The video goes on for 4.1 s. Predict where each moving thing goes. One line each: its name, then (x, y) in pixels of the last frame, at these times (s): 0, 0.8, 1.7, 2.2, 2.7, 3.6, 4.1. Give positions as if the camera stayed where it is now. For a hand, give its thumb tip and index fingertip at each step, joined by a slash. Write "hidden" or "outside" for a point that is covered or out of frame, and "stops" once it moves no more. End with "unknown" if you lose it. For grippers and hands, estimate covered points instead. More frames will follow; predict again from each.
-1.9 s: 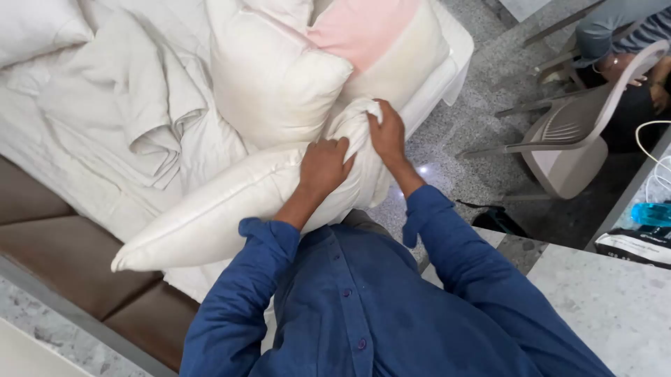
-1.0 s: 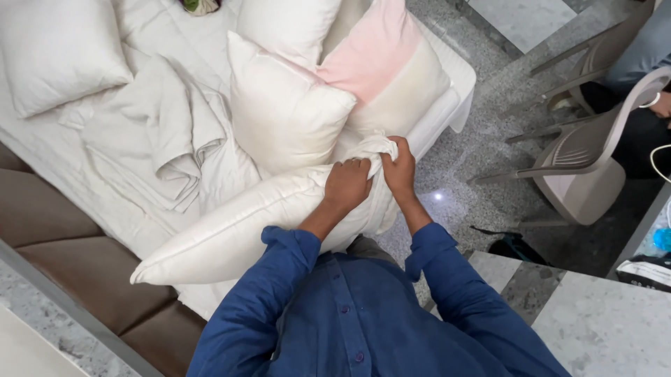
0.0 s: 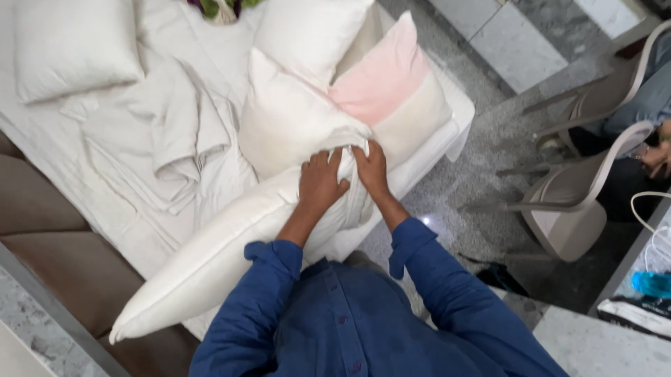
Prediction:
large plain cream pillow: (231, 251) (237, 245) (254, 245) (261, 252) (281, 243) (299, 256) (250, 271)
white pillowcase: (351, 173) (364, 175) (375, 173) (359, 173) (377, 166) (377, 153) (342, 233)
left hand: (345, 183)/(339, 148) (368, 183)/(353, 151) (374, 174)/(372, 157) (355, 190)/(349, 183) (363, 173)/(333, 151) (350, 208)/(337, 204) (198, 344)/(153, 361)
right hand: (355, 146)/(356, 144) (374, 146)/(370, 142) (386, 165)/(383, 154) (378, 149)/(375, 151) (380, 149)/(370, 137) (384, 157)/(377, 155) (351, 242)/(339, 208)

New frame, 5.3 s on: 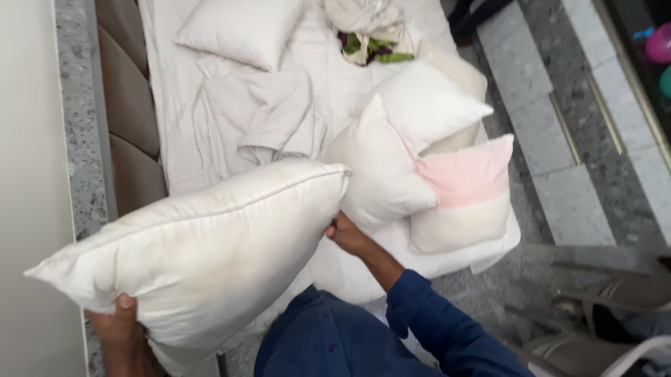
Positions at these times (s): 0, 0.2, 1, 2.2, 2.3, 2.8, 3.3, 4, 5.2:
large plain cream pillow: (210, 257) (207, 271) (326, 206) (463, 162) (467, 168) (460, 159) (466, 154) (461, 149) (466, 161)
left hand: (130, 293)/(99, 263) (108, 339)/(97, 296) (276, 198)/(260, 177) (399, 186)/(375, 162) (413, 184)/(379, 159) (422, 205)/(392, 181) (334, 249)/(320, 235) (286, 261)/(242, 243) (291, 256)/(258, 244)
right hand: (324, 228)/(318, 205) (313, 260)/(322, 223) (379, 225)/(402, 205) (533, 192)/(543, 173) (550, 188)/(559, 169) (488, 187)/(523, 172) (453, 182)/(484, 149) (421, 190)/(453, 166) (426, 190)/(452, 169)

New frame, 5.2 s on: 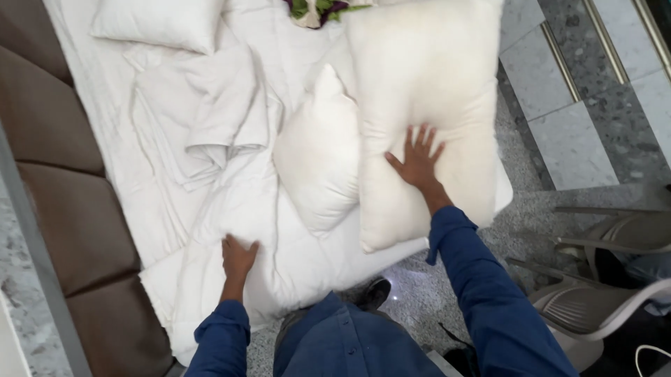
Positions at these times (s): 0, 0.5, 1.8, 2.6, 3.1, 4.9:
large plain cream pillow: (425, 115) (419, 142) (455, 158) (449, 118) (440, 106) hidden
left hand: (260, 243)/(225, 235) (375, 223)/(347, 207) (451, 224)/(434, 221) (486, 163)/(456, 190) (510, 138)/(488, 170) unknown
right hand: (384, 154)/(413, 127) (411, 254)/(414, 219) (531, 166)/(529, 155) (506, 99)/(487, 72) (486, 66)/(459, 56) outside

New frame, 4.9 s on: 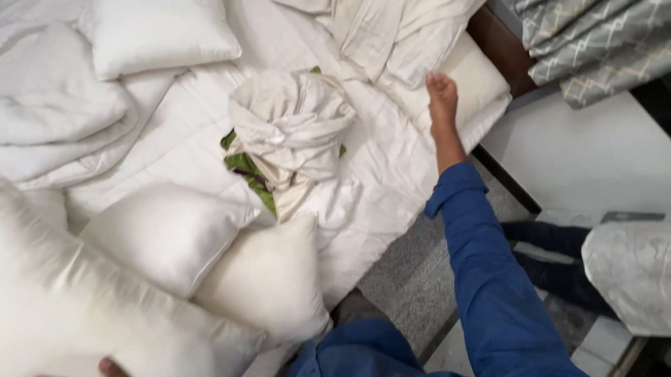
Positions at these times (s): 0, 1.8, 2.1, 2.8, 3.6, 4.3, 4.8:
large plain cream pillow: hidden (73, 313) (38, 334) (93, 292) (145, 316) (388, 127) (406, 125)
large pillow in striped case: (456, 73) (361, 18) hidden hidden hidden hidden hidden
loose cream cloth: (393, 37) (406, 13) hidden hidden hidden hidden hidden
right hand: (428, 74)/(434, 76) (433, 39)/(438, 27) unknown

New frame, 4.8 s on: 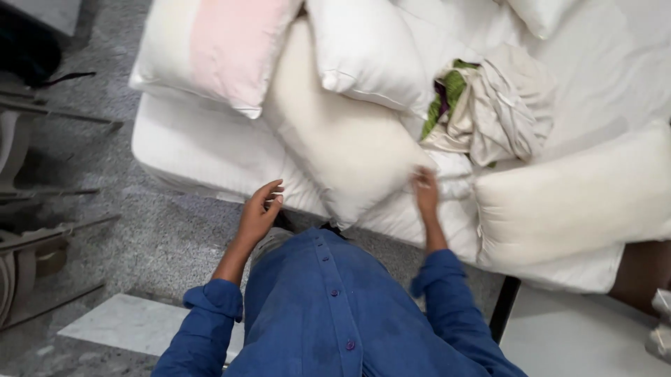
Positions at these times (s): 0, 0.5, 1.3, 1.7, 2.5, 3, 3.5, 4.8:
loose cream cloth: hidden hidden hidden outside outside outside outside (404, 21)
left hand: (281, 198)/(281, 180) (159, 232)/(163, 222) (22, 233)/(23, 230) outside outside outside outside outside
right hand: (421, 178)/(426, 167) (225, 90)/(248, 55) (221, 83)/(263, 51) (222, 84)/(264, 57) (236, 91)/(274, 69) (254, 94)/(279, 85) outside outside

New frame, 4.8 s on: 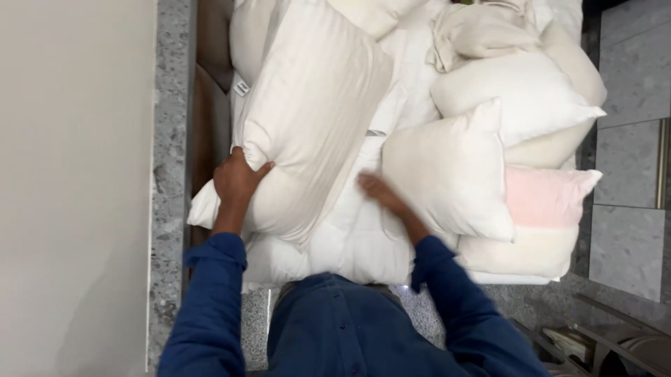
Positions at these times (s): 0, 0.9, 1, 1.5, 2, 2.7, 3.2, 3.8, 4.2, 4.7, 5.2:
large pillow in striped case: (309, 120) (333, 142) (326, 150) (334, 169) (351, 165) (311, 232) (373, 201) (324, 221) (340, 245) (329, 241) (351, 255)
left hand: (275, 167)/(241, 159) (328, 265)/(297, 243) (340, 291)/(312, 261) (340, 294)/(316, 256) (351, 282)/(339, 261) (252, 217)/(268, 186) (235, 221)/(247, 195) (246, 277)/(248, 243) (278, 301)/(284, 282) (242, 301)/(248, 303) (249, 303)/(253, 303)
right hand: (369, 182)/(364, 171) (419, 249)/(415, 225) (408, 266)/(411, 241) (409, 310)/(399, 290) (412, 230)/(413, 212) (405, 306)/(409, 265) (404, 272)/(412, 239) (411, 358)/(423, 313) (394, 320)/(389, 312) (411, 365)/(417, 337) (462, 321)/(462, 302)

